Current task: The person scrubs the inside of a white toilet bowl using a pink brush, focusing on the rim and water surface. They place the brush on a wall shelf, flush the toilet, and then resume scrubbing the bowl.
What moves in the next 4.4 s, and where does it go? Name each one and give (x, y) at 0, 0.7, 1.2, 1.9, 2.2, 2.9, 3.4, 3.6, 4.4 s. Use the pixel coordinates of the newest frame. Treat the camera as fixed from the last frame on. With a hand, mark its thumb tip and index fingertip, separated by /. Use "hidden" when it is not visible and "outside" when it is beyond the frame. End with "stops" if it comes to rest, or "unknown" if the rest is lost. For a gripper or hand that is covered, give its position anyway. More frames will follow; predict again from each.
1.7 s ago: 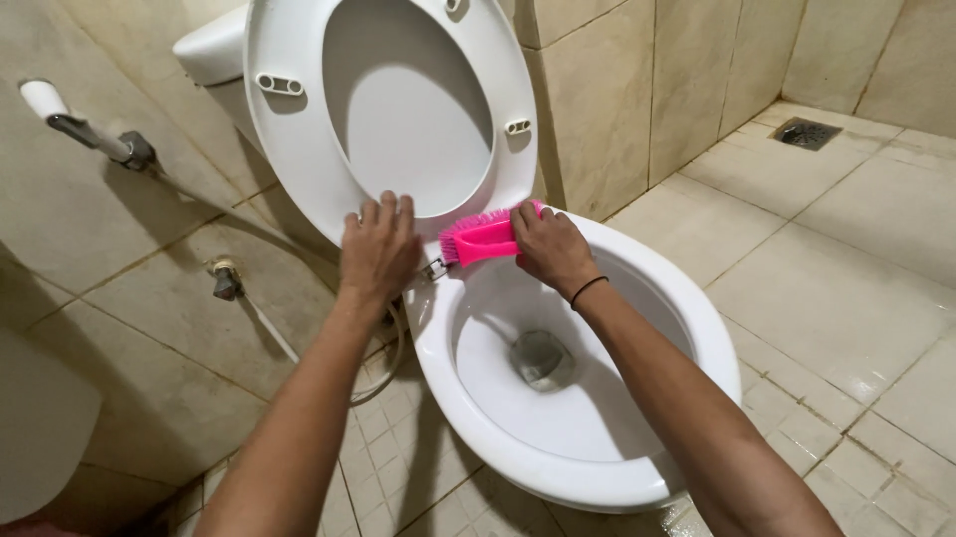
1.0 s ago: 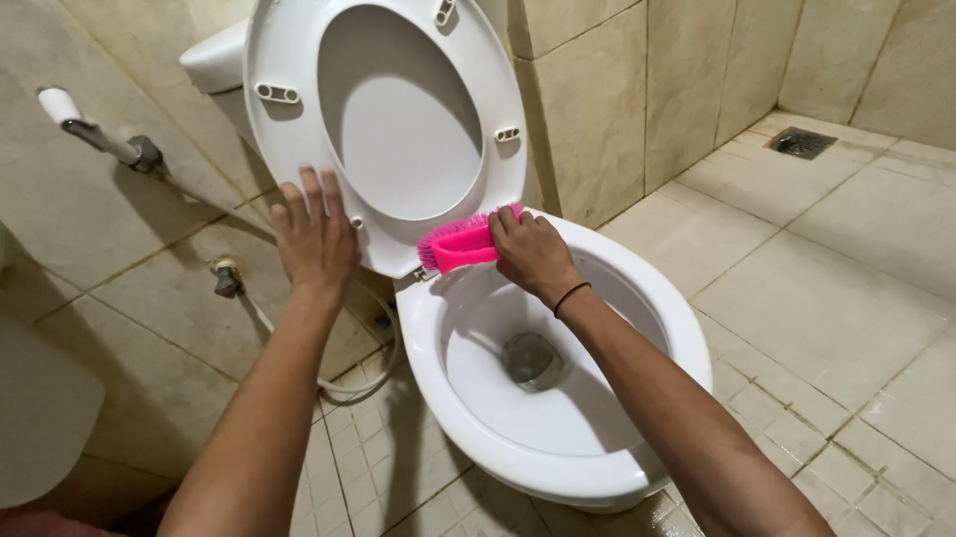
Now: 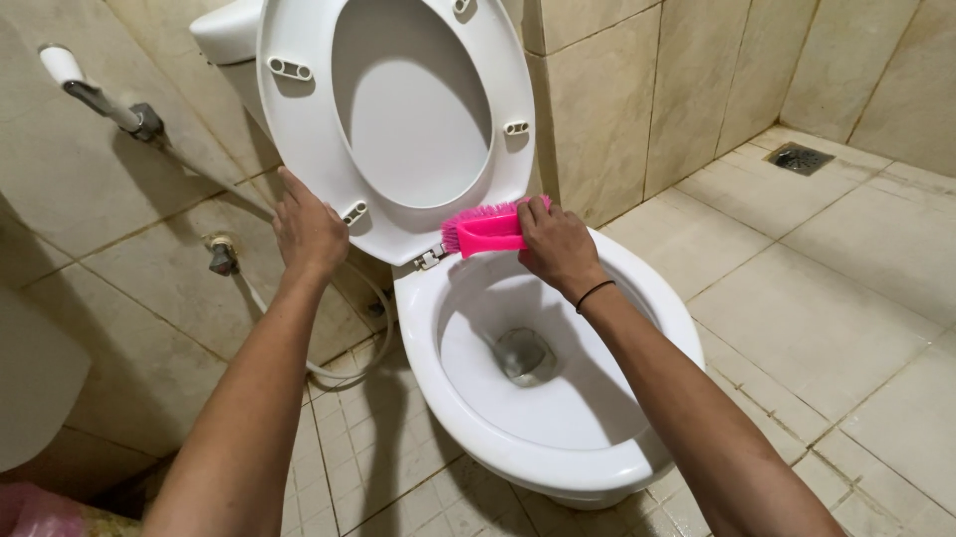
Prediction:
pink scrub brush: (494, 228) (584, 222) (677, 158) outside outside outside outside outside outside
left hand: (329, 204)/(278, 167) (510, 248)/(500, 198) (627, 191)/(643, 130) outside outside outside outside outside outside
right hand: (531, 244)/(528, 209) (622, 245)/(627, 212) (697, 204)/(717, 158) outside outside outside outside outside outside

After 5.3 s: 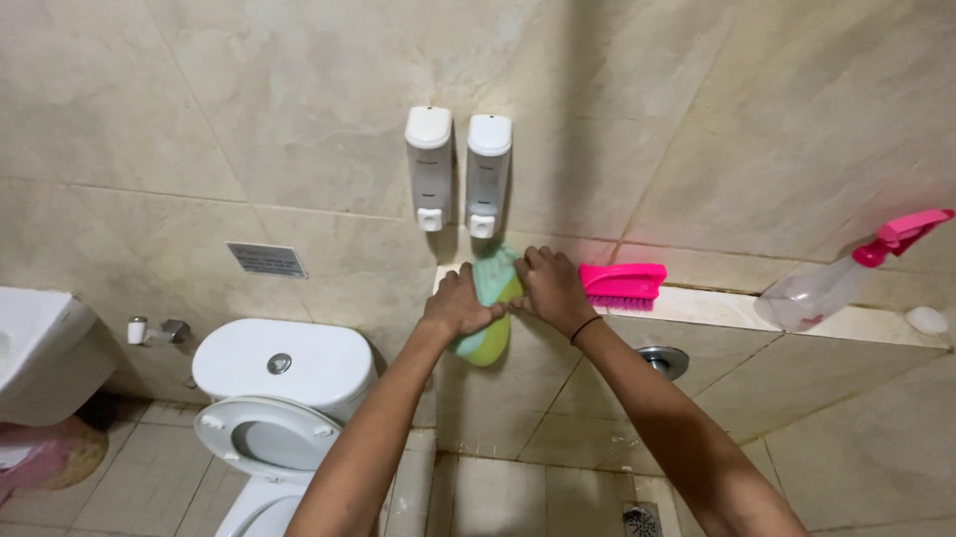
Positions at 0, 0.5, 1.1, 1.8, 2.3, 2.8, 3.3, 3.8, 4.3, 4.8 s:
green sponge: (488, 306) (488, 279) (481, 268) (496, 280) stops
left hand: (504, 303)/(462, 257) (489, 287)/(506, 256) (412, 327)/(402, 286) (283, 423)/(277, 378) (287, 399)/(289, 368) (293, 397)/(295, 370) (295, 396)/(299, 370) (297, 391)/(300, 375) (301, 395)/(302, 365) (290, 385)/(292, 361)
right hand: (510, 308)/(518, 267) (519, 307)/(529, 266) (495, 303)/(515, 272) (310, 415)/(313, 382) (303, 384)/(302, 366) (296, 387)/(301, 373) (300, 381)/(306, 376) (307, 379)/(312, 375) (307, 386)/(309, 370) (302, 383)/(312, 367)

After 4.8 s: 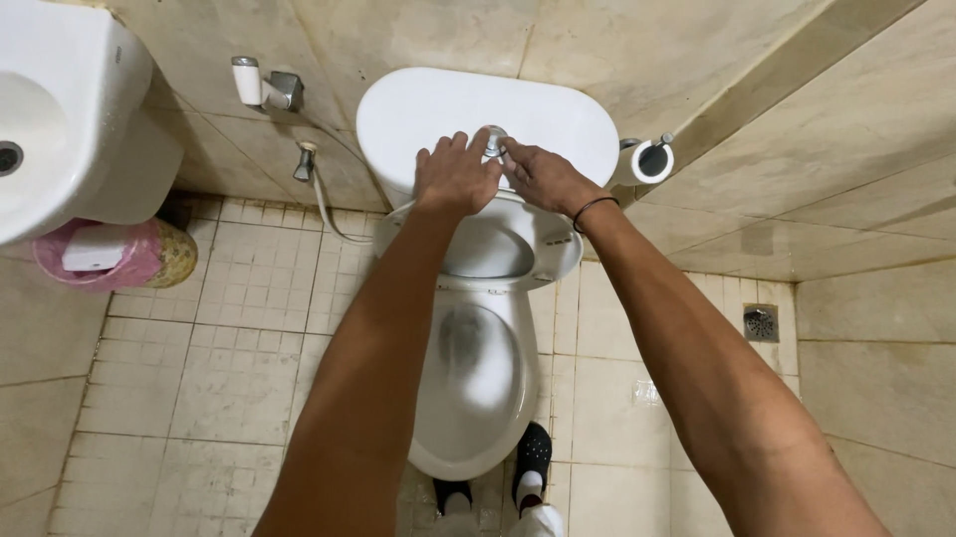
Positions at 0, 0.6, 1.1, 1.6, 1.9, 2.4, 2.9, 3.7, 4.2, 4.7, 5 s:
white toilet seat: (484, 249) (484, 249) (484, 249) (484, 249) (484, 249) (484, 249) (484, 249) (469, 264) (465, 292) (455, 369) (431, 419)
left hand: (493, 166)/(481, 131) (496, 181)/(481, 139) (512, 237)/(498, 178) (552, 190)/(527, 107) (528, 202)/(499, 117) (470, 248)/(441, 177) (453, 259)/(434, 195) (434, 241)/(441, 195) (438, 261)/(440, 251) (431, 346)/(428, 346) (409, 419)/(408, 419)
right hand: (506, 166)/(504, 143) (540, 181)/(532, 153) (602, 208)/(608, 172) (633, 207)/(661, 141) (627, 201)/(652, 122) (556, 226)/(566, 175) (554, 245)/(560, 204) (512, 239)/(501, 204) (508, 264)/(501, 254) (493, 357)/(495, 351) (471, 438)/(470, 426)

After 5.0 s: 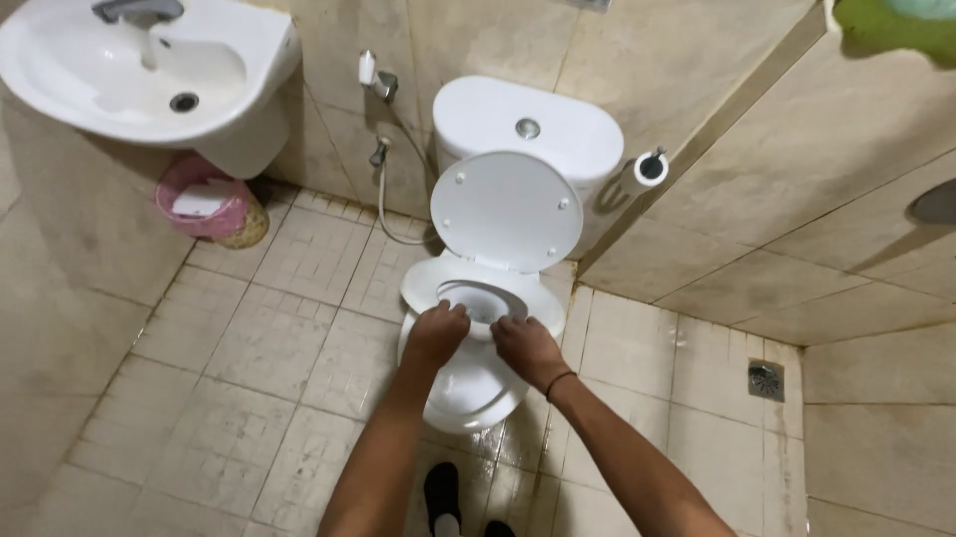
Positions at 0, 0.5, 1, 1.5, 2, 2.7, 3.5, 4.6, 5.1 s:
white toilet seat: (481, 303) (471, 328) (482, 316) (483, 307) (496, 377) stops
left hand: (456, 323)/(454, 323) (439, 398)/(442, 390) (455, 393)/(456, 386) (456, 389)/(457, 377) (476, 384)/(479, 353) (668, 230)/(682, 166) outside outside (870, 196)/(887, 179)
right hand: (503, 341)/(503, 335) (485, 410)/(475, 390) (483, 400)/(479, 381) (490, 397)/(486, 374) (507, 385)/(518, 374) (718, 218)/(735, 191) outside outside (948, 221)/outside

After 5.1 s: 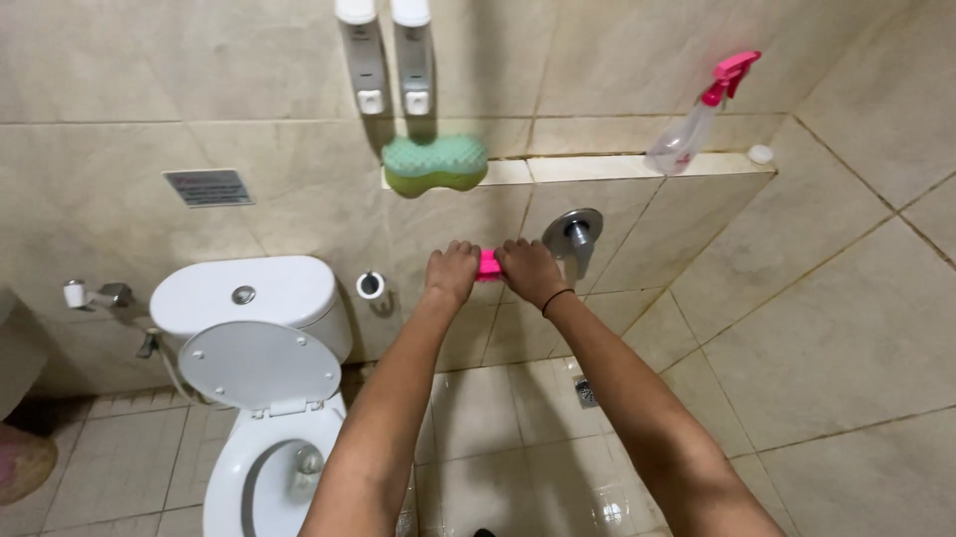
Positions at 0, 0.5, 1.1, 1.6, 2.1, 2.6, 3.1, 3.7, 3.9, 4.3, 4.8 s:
pink scrub brush: (488, 264) (388, 411) (345, 512) (370, 487) (371, 501) (372, 526) (372, 528) outside outside outside outside
left hand: (465, 270)/(472, 255) (387, 408)/(394, 391) (348, 504)/(352, 496) (369, 470)/(375, 457) (371, 474)/(373, 466) (370, 495)/(370, 483) (369, 503)/(369, 485) (345, 531)/(341, 520) (348, 521)/(343, 511) (350, 518)/(345, 508) outside/(322, 536)
right hand: (503, 273)/(504, 259) (404, 420)/(411, 396) (365, 508)/(367, 496) (394, 461)/(386, 452) (393, 466)/(388, 462) (397, 487)/(385, 479) (392, 489)/(386, 480) (363, 519)/(364, 509) (365, 510)/(362, 501) (371, 501)/(367, 493) outside

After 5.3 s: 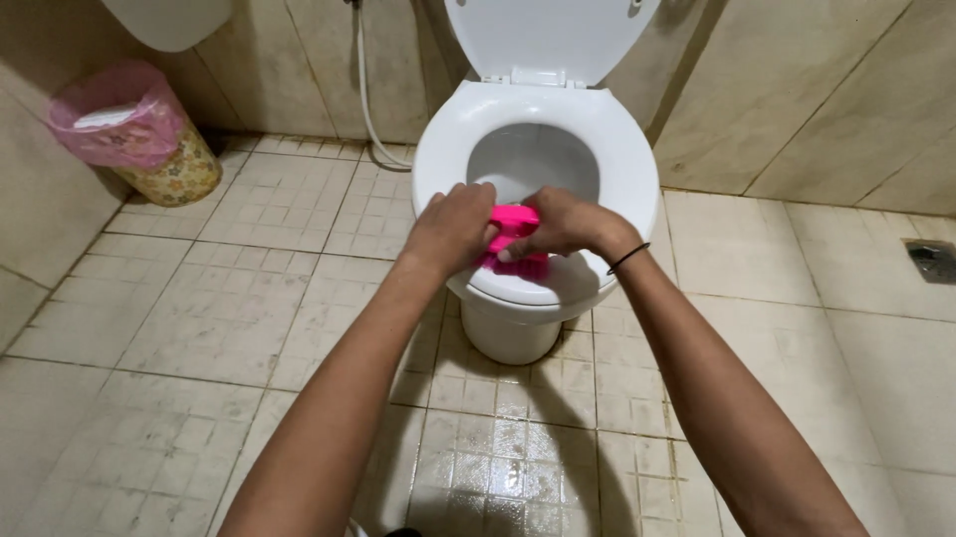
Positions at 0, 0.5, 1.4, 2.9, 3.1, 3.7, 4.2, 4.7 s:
pink scrub brush: (511, 239) (490, 238) (456, 184) (461, 174) stops
left hand: (496, 229)/(487, 209) (467, 230)/(455, 216) (449, 196)/(434, 158) (452, 198)/(436, 156) (458, 197)/(438, 159) stops
right hand: (503, 265)/(526, 245) (489, 268)/(500, 239) (462, 208)/(468, 170) (473, 202)/(482, 154) stops

